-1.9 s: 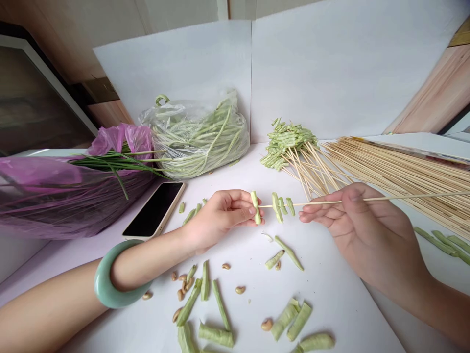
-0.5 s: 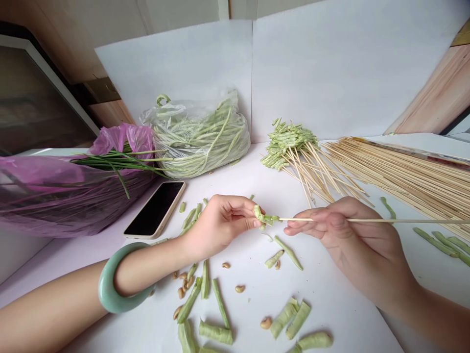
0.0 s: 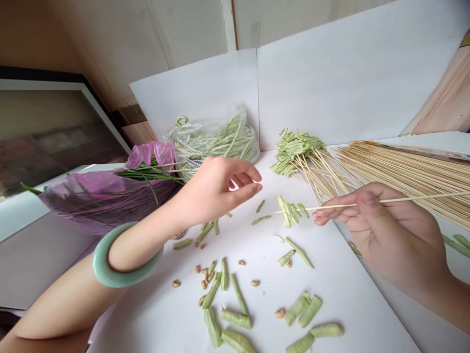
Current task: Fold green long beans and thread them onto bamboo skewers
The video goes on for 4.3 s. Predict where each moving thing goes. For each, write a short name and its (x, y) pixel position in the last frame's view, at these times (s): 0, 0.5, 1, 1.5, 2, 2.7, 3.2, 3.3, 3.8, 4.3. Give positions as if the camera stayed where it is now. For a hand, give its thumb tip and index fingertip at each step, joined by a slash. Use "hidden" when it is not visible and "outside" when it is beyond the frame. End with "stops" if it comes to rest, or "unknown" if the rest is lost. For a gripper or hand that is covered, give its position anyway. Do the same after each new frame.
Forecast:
bamboo skewer with bean pieces: (352, 205) (377, 210) (406, 219) (381, 223) (353, 229) (347, 233) (345, 239) (346, 241) (344, 246) (343, 249)
pale green bean piece: (284, 212) (284, 226) (281, 225) (275, 225) (270, 230) (269, 232) (265, 240) (264, 242) (262, 248) (259, 244)
slim green bean piece: (224, 274) (224, 280) (238, 217) (259, 226) (257, 228) (254, 233) (257, 241) (258, 242) (259, 246) (257, 242)
left hand: (259, 188)/(261, 190) (216, 266)/(227, 287) (245, 223)/(241, 216) (263, 226)/(259, 224) (263, 230)/(259, 228) (263, 236)/(258, 233) (266, 245)/(260, 239) (266, 247)/(261, 240) (271, 252)/(266, 247) (267, 246)/(263, 240)
right hand: (356, 193)/(343, 206) (359, 203)/(344, 217) (373, 212)/(350, 220) (350, 213)/(338, 222) (343, 219)/(333, 231) (343, 222)/(331, 235) (335, 232)/(322, 240) (334, 233)/(322, 242) (328, 239)/(319, 249) (324, 244)/(312, 249)

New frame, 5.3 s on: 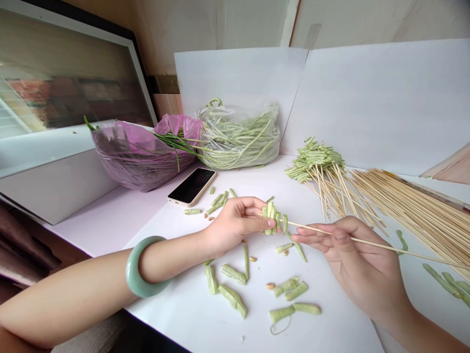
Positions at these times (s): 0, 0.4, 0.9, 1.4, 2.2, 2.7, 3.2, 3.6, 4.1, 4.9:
bamboo skewer with bean pieces: (345, 236) (345, 236) (343, 234) (352, 223) (351, 225) (345, 230) (342, 238) (342, 240) (348, 229) (350, 222)
pale green bean piece: (270, 217) (269, 215) (267, 213) (280, 218) (279, 217) (274, 215) (269, 220) (269, 223) (276, 217) (285, 214)
slim green bean piece: (265, 216) (264, 213) (261, 211) (276, 220) (274, 218) (269, 216) (265, 220) (264, 223) (272, 217) (281, 215)
long green bean piece: (209, 261) (209, 261) (209, 261) (209, 261) (251, 208) (259, 211) (261, 217) (261, 221) (267, 215) (275, 212)
thick green bean piece: (234, 274) (234, 274) (234, 274) (234, 274) (234, 274) (234, 274) (234, 274) (234, 274) (234, 274) (251, 241)
left hand: (283, 225)/(274, 218) (281, 222)/(271, 212) (278, 218)/(270, 212) (241, 212)/(226, 214) (254, 210)/(250, 216) (268, 212)/(260, 213) (270, 219)/(262, 218) (273, 222)/(261, 222) (266, 220)/(256, 222) (245, 247)/(250, 245)
right hand: (331, 232)/(320, 233) (332, 232)/(318, 231) (323, 229)/(317, 228) (342, 216)/(340, 222) (341, 218)/(338, 227) (339, 227)/(339, 234) (330, 234)/(332, 243) (327, 236)/(329, 246) (343, 224)/(342, 233) (351, 217)/(348, 225)

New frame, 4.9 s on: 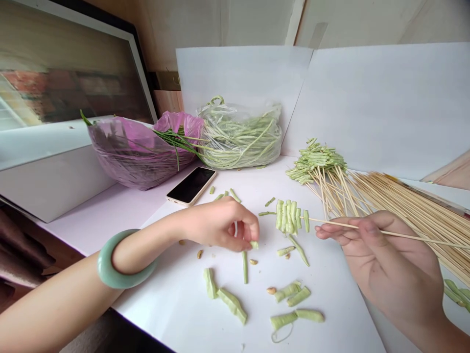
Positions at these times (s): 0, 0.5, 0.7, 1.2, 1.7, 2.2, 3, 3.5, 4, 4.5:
bamboo skewer with bean pieces: (357, 227) (352, 231) (351, 232) (345, 236) (347, 235) (346, 233) (323, 215) (309, 218) (306, 245) (305, 249)
pale green bean piece: (289, 217) (284, 220) (283, 220) (276, 221) (276, 220) (275, 218) hidden hidden hidden hidden
slim green bean piece: (284, 218) (279, 220) (277, 220) (272, 220) (271, 219) (270, 217) hidden hidden hidden hidden
long green bean piece: (279, 215) (274, 218) (272, 218) (267, 218) (266, 217) (265, 215) hidden hidden hidden hidden
thick green bean piece: (252, 244) (261, 216) (262, 215) (262, 216) (262, 215) (261, 212) hidden hidden hidden hidden
left hand: (246, 250)/(252, 248) (271, 215)/(265, 213) (271, 213)/(266, 211) (272, 214)/(265, 211) (271, 213)/(266, 210) (274, 217)/(265, 208) (270, 209)/(263, 215) (267, 206)/(256, 211) (273, 233)/(267, 228) (272, 235)/(266, 232)
right hand: (359, 222)/(355, 230) (354, 225)/(351, 236) (351, 225)/(348, 237) (339, 232)/(341, 242) (338, 232)/(339, 242) (335, 228)/(334, 238) (360, 204)/(362, 202) (350, 213)/(350, 209) (312, 245)/(295, 241) (308, 246)/(289, 247)

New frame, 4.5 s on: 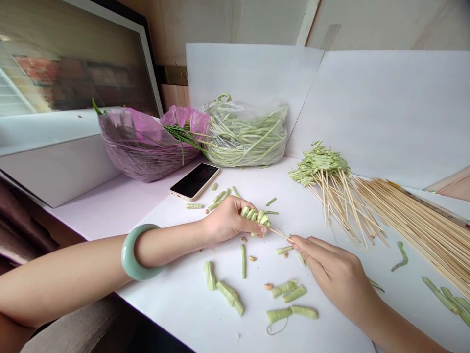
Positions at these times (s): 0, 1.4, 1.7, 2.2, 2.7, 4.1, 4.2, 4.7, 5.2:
left hand: (273, 232)/(267, 229) (277, 229)/(270, 224) (273, 227)/(269, 223) (276, 231)/(267, 218) (281, 236)/(265, 221) (256, 195)/(255, 191) (261, 201)/(259, 191) (276, 224)/(263, 216) (271, 205)/(259, 213)

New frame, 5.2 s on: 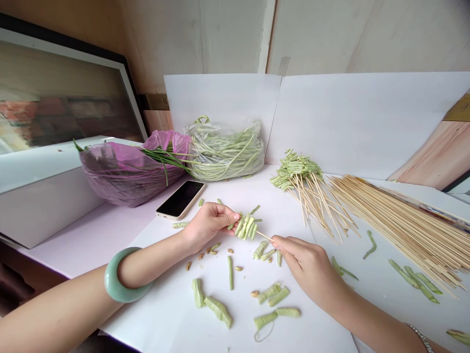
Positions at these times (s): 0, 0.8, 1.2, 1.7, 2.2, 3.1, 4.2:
bamboo skewer with bean pieces: (282, 246) (322, 229) (334, 205) (326, 192) (321, 190) (344, 178) hidden
left hand: (246, 216)/(240, 224) (244, 206)/(245, 216) (245, 212)/(244, 222) (244, 211)/(240, 221) (246, 218)/(242, 228) (246, 225)/(242, 234) (246, 229)/(242, 237)
right hand: (284, 246)/(270, 252) (308, 212)/(303, 205) (323, 190)/(329, 185) (316, 162)/(317, 161) (313, 173)/(316, 171) (329, 167)/(331, 165) unknown

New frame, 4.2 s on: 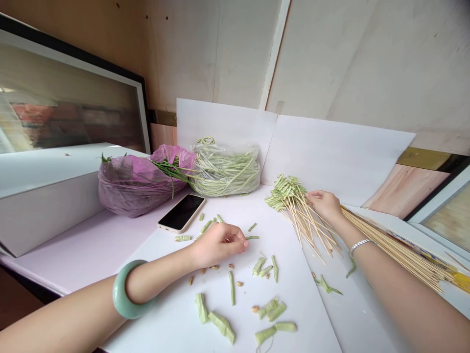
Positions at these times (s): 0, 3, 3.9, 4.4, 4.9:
left hand: (250, 244)/(245, 252) (244, 249)/(246, 254) (246, 252)/(245, 257) (248, 254)/(246, 260) (247, 256)/(246, 262)

